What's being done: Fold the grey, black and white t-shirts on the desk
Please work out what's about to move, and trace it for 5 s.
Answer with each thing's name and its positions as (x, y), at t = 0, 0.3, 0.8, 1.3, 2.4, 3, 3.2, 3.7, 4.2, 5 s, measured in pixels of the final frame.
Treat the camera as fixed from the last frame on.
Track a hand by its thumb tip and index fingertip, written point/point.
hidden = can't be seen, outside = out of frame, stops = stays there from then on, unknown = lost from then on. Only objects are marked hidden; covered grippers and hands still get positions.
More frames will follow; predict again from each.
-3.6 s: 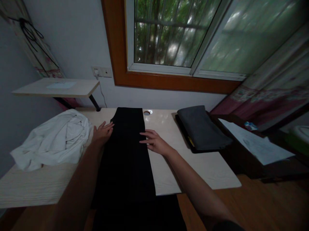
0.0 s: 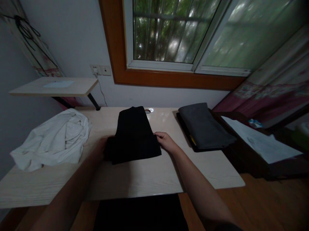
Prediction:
black t-shirt: (133, 137) (135, 136) (134, 140) (136, 146) (136, 147) (137, 153) (137, 154) (137, 156) (137, 155) (138, 161)
left hand: (113, 143)/(119, 140) (114, 134)/(113, 127) (112, 140)/(116, 130) (117, 147)/(126, 141) (119, 139)/(118, 128) (119, 141)/(120, 131) (119, 141)/(120, 131) (118, 142)/(120, 132) (120, 144)/(121, 131) (122, 142)/(122, 133)
right hand: (152, 136)/(153, 140) (153, 132)/(153, 134) (152, 141)/(148, 133) (155, 146)/(149, 138) (153, 135)/(151, 130) (153, 135)/(151, 132) (153, 135)/(151, 133) (154, 135)/(152, 129) (154, 136)/(150, 129) (153, 138)/(149, 133)

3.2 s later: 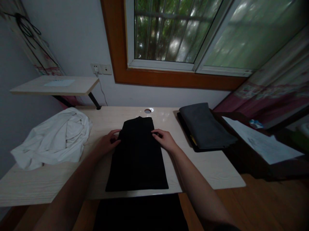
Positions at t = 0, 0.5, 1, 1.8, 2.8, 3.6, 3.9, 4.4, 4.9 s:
black t-shirt: (137, 154) (138, 155) (137, 155) (138, 160) (139, 160) (140, 163) (140, 164) (141, 163) (141, 161)
left hand: (120, 141)/(121, 131) (119, 141)/(121, 132) (120, 143)/(121, 130) (122, 141)/(122, 133) (121, 142)/(121, 131) (119, 142)/(121, 132) (118, 134)/(115, 125) (119, 137)/(118, 127) (122, 140)/(120, 127)
right hand: (153, 135)/(151, 133) (155, 135)/(153, 128) (155, 136)/(151, 129) (154, 138)/(149, 133) (155, 134)/(154, 128) (154, 134)/(152, 129) (155, 129)/(158, 121) (156, 131)/(158, 122) (154, 134)/(153, 126)

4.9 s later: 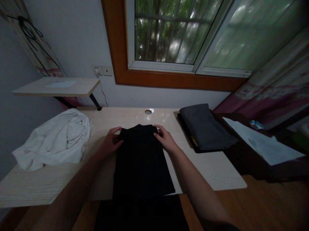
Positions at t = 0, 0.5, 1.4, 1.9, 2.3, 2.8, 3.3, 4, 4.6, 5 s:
black t-shirt: (142, 162) (141, 165) (140, 165) (140, 165) (140, 164) (147, 145) (148, 145) (139, 155) (137, 152) (135, 146)
left hand: (122, 141)/(120, 128) (119, 137)/(119, 128) (119, 135)/(119, 128) (127, 143)/(132, 138) (125, 141)/(129, 134) (126, 149)/(134, 143) (125, 148)/(125, 153) (134, 145)/(141, 138) (132, 133)/(132, 125) (131, 129)/(132, 122)
right hand: (155, 135)/(154, 126) (158, 132)/(154, 131) (156, 132)/(153, 131) (157, 132)/(155, 126) (148, 142)/(143, 139) (157, 132)/(154, 127) (160, 130)/(161, 125) (147, 138)/(144, 132) (156, 133)/(154, 125) (133, 137)/(135, 129)

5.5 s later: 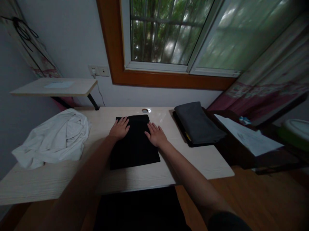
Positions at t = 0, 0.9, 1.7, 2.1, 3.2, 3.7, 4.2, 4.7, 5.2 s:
black t-shirt: (134, 142) (134, 142) (134, 142) (135, 142) (137, 142) (138, 138) (136, 109) (136, 134) (135, 137)
left hand: (129, 126)/(128, 120) (115, 148)/(117, 138) (119, 134)/(112, 125) (121, 133)/(116, 125) (124, 134)/(119, 123) (124, 131)/(119, 119) (117, 120)/(116, 107) (121, 144)/(119, 127) (123, 143)/(118, 125)
right hand: (146, 132)/(148, 124) (151, 133)/(151, 126) (153, 132)/(152, 126) (149, 135)/(149, 126) (151, 134)/(149, 132) (154, 129)/(152, 126) (158, 119)/(154, 120) (155, 135)/(154, 130) (148, 130)/(149, 120)

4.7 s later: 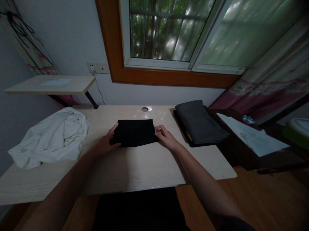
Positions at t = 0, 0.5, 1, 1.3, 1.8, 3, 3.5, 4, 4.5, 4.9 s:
black t-shirt: (135, 133) (134, 136) (136, 143) (137, 141) stops
left hand: (119, 144)/(118, 126) (122, 143)/(117, 124) (121, 145)/(120, 127) (121, 144)/(118, 126) (121, 140)/(118, 125) (117, 137)/(114, 124) (117, 134)/(113, 124) (115, 134)/(117, 129) (133, 143)/(136, 135) (131, 140)/(131, 130)
right hand: (155, 134)/(154, 129) (148, 129)/(149, 119) (149, 132)/(149, 124) (151, 131)/(150, 124) (151, 129)/(152, 122) (152, 131)/(151, 124) (152, 129)/(152, 121) (155, 126)/(155, 120) (140, 140)/(133, 134) (143, 136)/(139, 128)

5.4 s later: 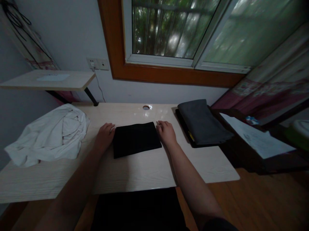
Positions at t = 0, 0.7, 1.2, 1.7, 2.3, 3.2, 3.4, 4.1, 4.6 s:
black t-shirt: (137, 139) (137, 137) (136, 137) (136, 137) (135, 137) (137, 126) (136, 125) (137, 138) (131, 137)
left hand: (114, 129)/(116, 126) (113, 129)/(112, 124) (119, 131)/(123, 126) (114, 131)/(115, 125) (107, 129)/(112, 123) (123, 140)/(131, 131) (120, 138)/(128, 130) (115, 128)/(115, 126) (113, 126)/(110, 122)
right hand: (159, 126)/(157, 122) (155, 127)/(154, 121) (150, 131)/(145, 125) (156, 128)/(153, 124) (137, 154)/(133, 143) (144, 138)/(139, 130) (151, 136)/(143, 128) (157, 124)/(161, 115) (151, 131)/(154, 117)

